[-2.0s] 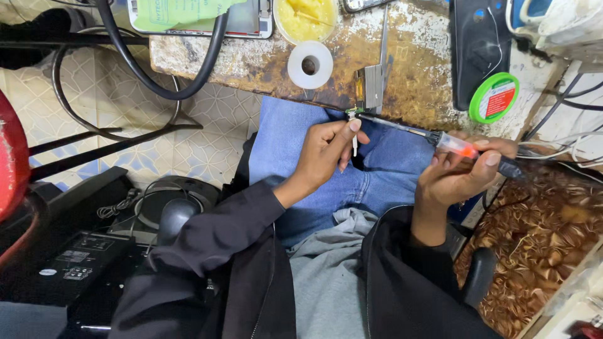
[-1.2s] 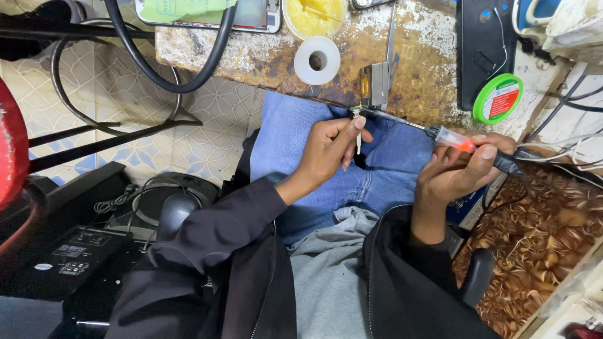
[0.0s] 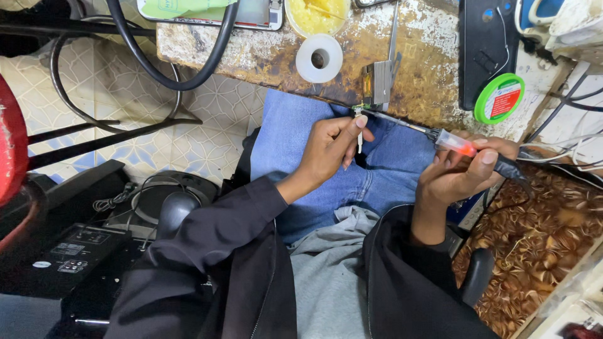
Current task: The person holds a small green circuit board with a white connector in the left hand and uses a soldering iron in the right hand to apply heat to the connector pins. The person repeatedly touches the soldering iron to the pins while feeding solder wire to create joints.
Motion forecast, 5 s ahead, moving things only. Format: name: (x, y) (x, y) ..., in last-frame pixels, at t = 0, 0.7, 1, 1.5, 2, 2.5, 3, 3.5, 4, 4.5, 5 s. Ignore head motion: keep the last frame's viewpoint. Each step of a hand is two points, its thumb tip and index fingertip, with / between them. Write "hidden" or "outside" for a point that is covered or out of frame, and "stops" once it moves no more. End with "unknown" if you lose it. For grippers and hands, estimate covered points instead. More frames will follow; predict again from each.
soldering iron with red light: (454, 142) (453, 145) (453, 146) (453, 147) (453, 146) (452, 147) (452, 147) (451, 147) (453, 147) (452, 145) (470, 156)
right hand: (489, 153)/(475, 152) (488, 158)/(476, 157) (486, 158)/(477, 155) (486, 159)/(477, 156) (487, 159)/(476, 155) (485, 159)/(478, 155) (485, 159)/(475, 156) (484, 159)/(475, 156) (484, 158)/(475, 155) (484, 158)/(477, 153) (512, 172)/(495, 164)

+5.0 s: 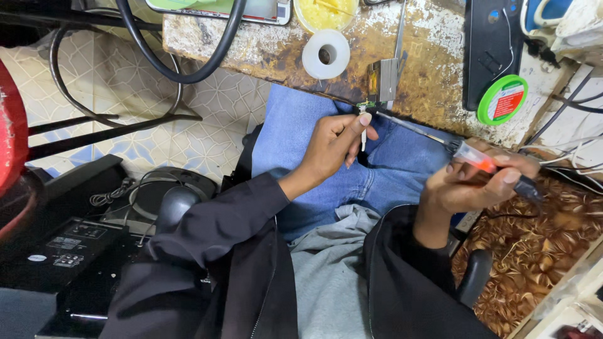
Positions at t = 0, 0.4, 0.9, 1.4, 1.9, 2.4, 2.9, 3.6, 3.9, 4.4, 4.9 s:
soldering iron with red light: (473, 157) (454, 156) (421, 139) (420, 137) (448, 147) (449, 145) (440, 144) stops
right hand: (514, 174)/(497, 165) (489, 179)/(482, 163) (446, 167)/(447, 148) (448, 164)/(447, 145) (470, 152)/(480, 175) (488, 163)/(492, 151) (469, 161)/(463, 149) (462, 162)/(456, 148) (471, 161)/(473, 149) (466, 156)/(470, 146) (472, 157)/(477, 150)

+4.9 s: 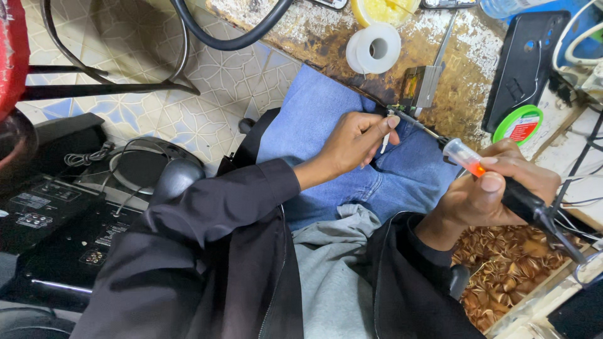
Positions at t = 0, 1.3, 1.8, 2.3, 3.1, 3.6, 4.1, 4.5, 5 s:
soldering iron with red light: (463, 156) (465, 151) (465, 148) (468, 149) (465, 171) (455, 163) stops
right hand: (499, 178)/(497, 172) (502, 185)/(497, 167) (505, 180)/(496, 162) (509, 180)/(498, 164) (492, 200)/(481, 184) (479, 190)/(469, 169) stops

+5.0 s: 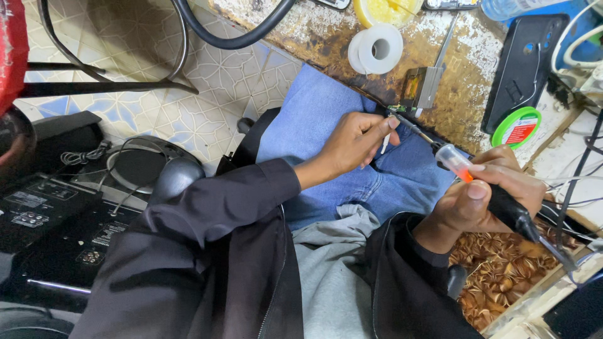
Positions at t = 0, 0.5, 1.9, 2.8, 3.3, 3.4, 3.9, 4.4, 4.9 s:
right hand: (478, 189)/(471, 170) (477, 189)/(472, 170) (480, 185)/(474, 171) (483, 183)/(471, 170) (482, 186)/(469, 169) (482, 187)/(470, 169) (493, 186)/(477, 178) (485, 184)/(477, 172) (482, 184)/(474, 169)

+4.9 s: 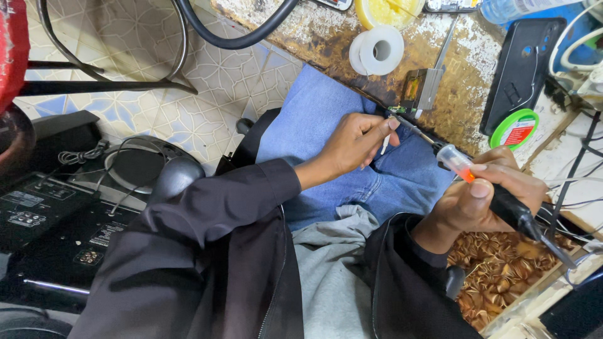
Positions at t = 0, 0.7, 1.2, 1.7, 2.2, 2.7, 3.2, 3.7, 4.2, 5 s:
soldering iron with red light: (455, 161) (481, 175) (509, 188) (511, 190) (487, 173) (477, 164) stops
right hand: (481, 186)/(473, 171) (523, 202)/(514, 192) (556, 220)/(539, 204) (562, 224)/(533, 209) (527, 190)/(509, 183) (517, 180)/(496, 175) (516, 177)/(497, 174) (517, 177)/(496, 172) (519, 184)/(502, 178) (514, 180)/(501, 175)

